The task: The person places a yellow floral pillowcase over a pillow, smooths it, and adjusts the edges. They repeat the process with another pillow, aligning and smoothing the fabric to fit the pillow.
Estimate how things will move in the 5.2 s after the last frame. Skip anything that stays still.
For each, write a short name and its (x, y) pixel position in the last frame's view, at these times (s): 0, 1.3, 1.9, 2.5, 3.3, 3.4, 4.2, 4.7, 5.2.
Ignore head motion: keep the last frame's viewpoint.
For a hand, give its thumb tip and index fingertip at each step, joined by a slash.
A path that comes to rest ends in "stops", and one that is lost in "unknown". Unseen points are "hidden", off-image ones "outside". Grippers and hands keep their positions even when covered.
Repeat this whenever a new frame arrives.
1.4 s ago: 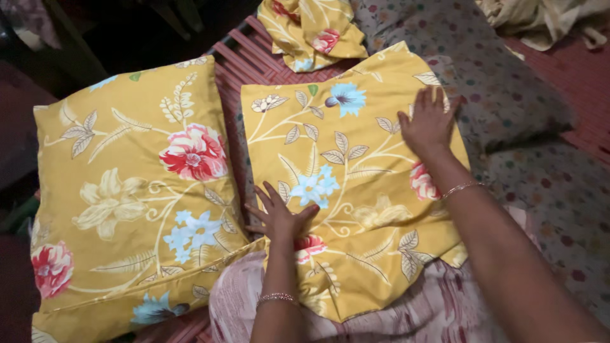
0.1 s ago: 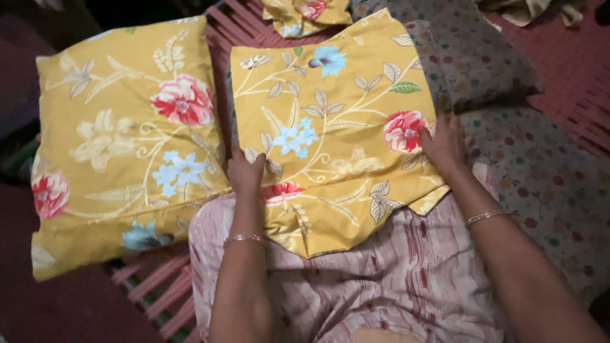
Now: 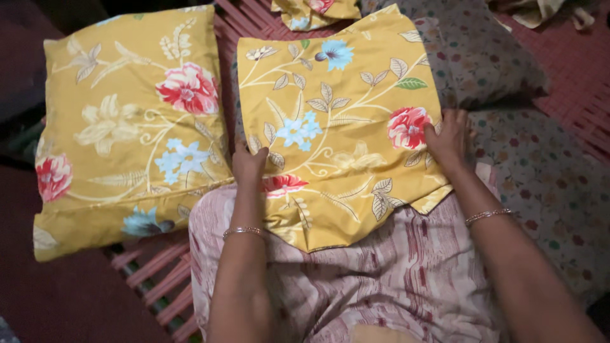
yellow floral pillowcase: (338, 133) (334, 71) (339, 72) (336, 73) (336, 88) (339, 88) (341, 85) (338, 83) (345, 75)
left hand: (266, 150)/(243, 142) (227, 25)/outside (299, 85)/(288, 66) (277, 109)/(251, 90) (263, 155)/(259, 136) (260, 159)/(256, 142) (287, 150)/(269, 124) (298, 167)/(267, 131) (297, 112)/(287, 90)
right hand: (424, 127)/(443, 113) (433, 14)/outside (302, 86)/(302, 65) (388, 65)/(402, 38) (416, 132)/(441, 98) (427, 128)/(446, 100) (292, 151)/(294, 126) (380, 115)/(393, 88) (298, 103)/(299, 79)

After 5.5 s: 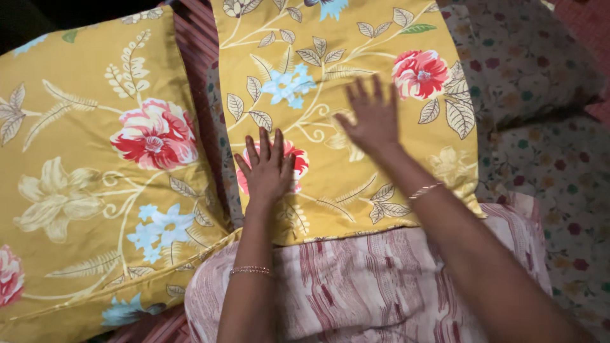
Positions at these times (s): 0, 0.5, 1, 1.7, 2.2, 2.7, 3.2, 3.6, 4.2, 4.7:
yellow floral pillowcase: (341, 105) (343, 99) (341, 95) (342, 103) (342, 111) (344, 116) (343, 117) (345, 117) (347, 112) (344, 117)
left hand: (293, 155)/(278, 131) (313, 127)/(298, 101) (313, 108)/(280, 79) (323, 165)/(315, 140) (311, 185)/(291, 157) (319, 220)/(281, 164) (320, 224)/(280, 164) (315, 230)/(276, 176) (279, 208)/(251, 194) (280, 236)/(271, 195)
right hand: (335, 116)/(347, 82) (331, 107)/(338, 73) (367, 71)/(381, 41) (321, 155)/(324, 126) (378, 149)/(382, 122) (356, 163)/(371, 128) (328, 184)/(331, 152) (395, 173)/(400, 142) (468, 148)/(480, 137) (455, 160)/(464, 171)

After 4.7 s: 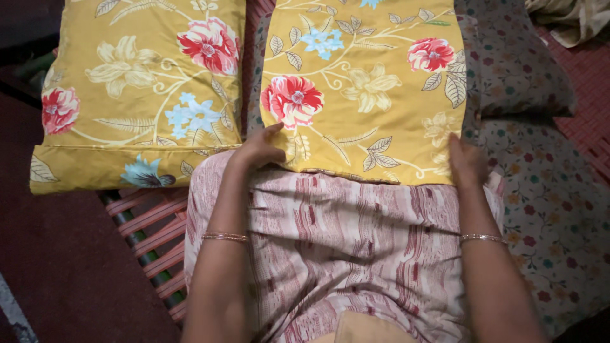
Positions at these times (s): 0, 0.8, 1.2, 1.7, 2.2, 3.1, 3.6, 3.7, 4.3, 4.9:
left hand: (280, 157)/(280, 124) (276, 169)/(272, 149) (280, 173)/(274, 152) (283, 187)/(266, 165) (314, 140)/(304, 100) (303, 170)/(291, 114) (303, 169)/(294, 119) (302, 168)/(293, 121) (292, 156)/(267, 121) (280, 143)/(261, 136)
right hand: (452, 138)/(458, 153) (469, 172)/(483, 156) (314, 157)/(311, 132) (305, 141)/(303, 118) (384, 142)/(394, 116) (401, 165)/(423, 123) (334, 165)/(333, 134) (344, 165)/(342, 134) (441, 160)/(474, 128) (457, 154)/(461, 155)

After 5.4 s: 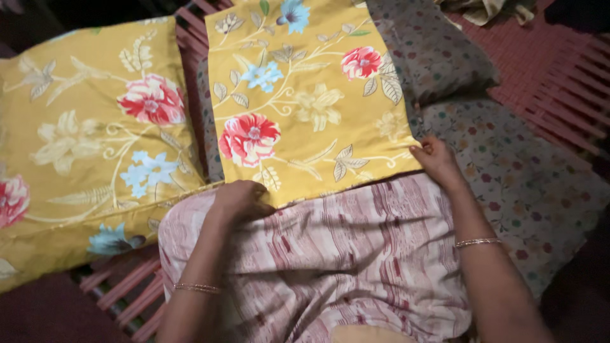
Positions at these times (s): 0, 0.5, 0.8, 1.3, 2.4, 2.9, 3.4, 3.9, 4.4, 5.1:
yellow floral pillowcase: (307, 97) (306, 94) (298, 95) (311, 108) (275, 170) (177, 86) (318, 37) (307, 47) (315, 61) (318, 77)
left hand: (271, 211)/(263, 194) (241, 198)/(235, 192) (203, 193)/(205, 178) (248, 204)/(252, 189) (166, 123)/(185, 117) outside outside (240, 133)/(241, 137) (242, 134)/(240, 138) (255, 184)/(248, 164)
right hand: (411, 148)/(416, 145) (432, 151)/(426, 147) (406, 162)/(406, 153) (264, 195)/(253, 165) (318, 332)/(311, 323) (311, 214)/(298, 198) (403, 156)/(394, 150) (398, 142)/(401, 139) (441, 129)/(439, 125) (436, 170)/(436, 170)

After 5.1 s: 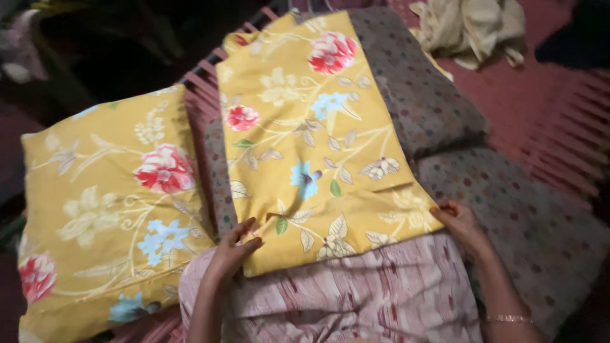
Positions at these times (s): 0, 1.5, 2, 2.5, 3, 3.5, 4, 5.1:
yellow floral pillowcase: (310, 143) (290, 118) stops
grey flower-print pillow: (519, 238) hidden (424, 207) (425, 206) (423, 207) (369, 211) (373, 213) (370, 218)
left hand: (258, 241)/(252, 221) (237, 226)/(229, 209) (319, 201)/(330, 202) (344, 192)/(343, 193) (310, 196)/(301, 182) (261, 226)/(258, 229) (263, 231)/(263, 224) (256, 229)/(245, 204)

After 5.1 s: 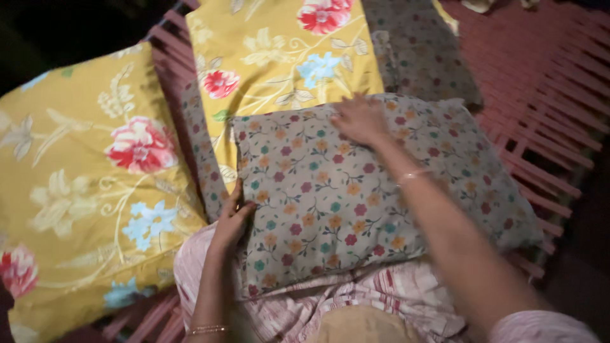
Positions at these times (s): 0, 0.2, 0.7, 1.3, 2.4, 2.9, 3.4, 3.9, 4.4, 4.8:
grey flower-print pillow: (372, 191) (359, 194) (363, 184) (372, 188) (385, 165) (365, 125) (350, 163) (331, 149) (338, 148) (329, 158)
left hand: (253, 207)/(238, 181) (252, 207)/(239, 181) (247, 199)/(232, 178) (258, 196)/(243, 176) (237, 174)/(238, 143) (145, 107)/(150, 125) (302, 173)/(294, 151) (251, 144)/(233, 130) (294, 95)/(277, 76) (236, 114)/(215, 109)
right hand: (333, 123)/(337, 108) (425, 119)/(431, 113) (308, 226)/(307, 197) (520, 222)/(534, 207) (588, 121)/(604, 92) (576, 26)/(591, 15) (307, 175)/(305, 152) (424, 113)/(426, 107) (318, 93)/(323, 67) (420, 84)/(434, 79)

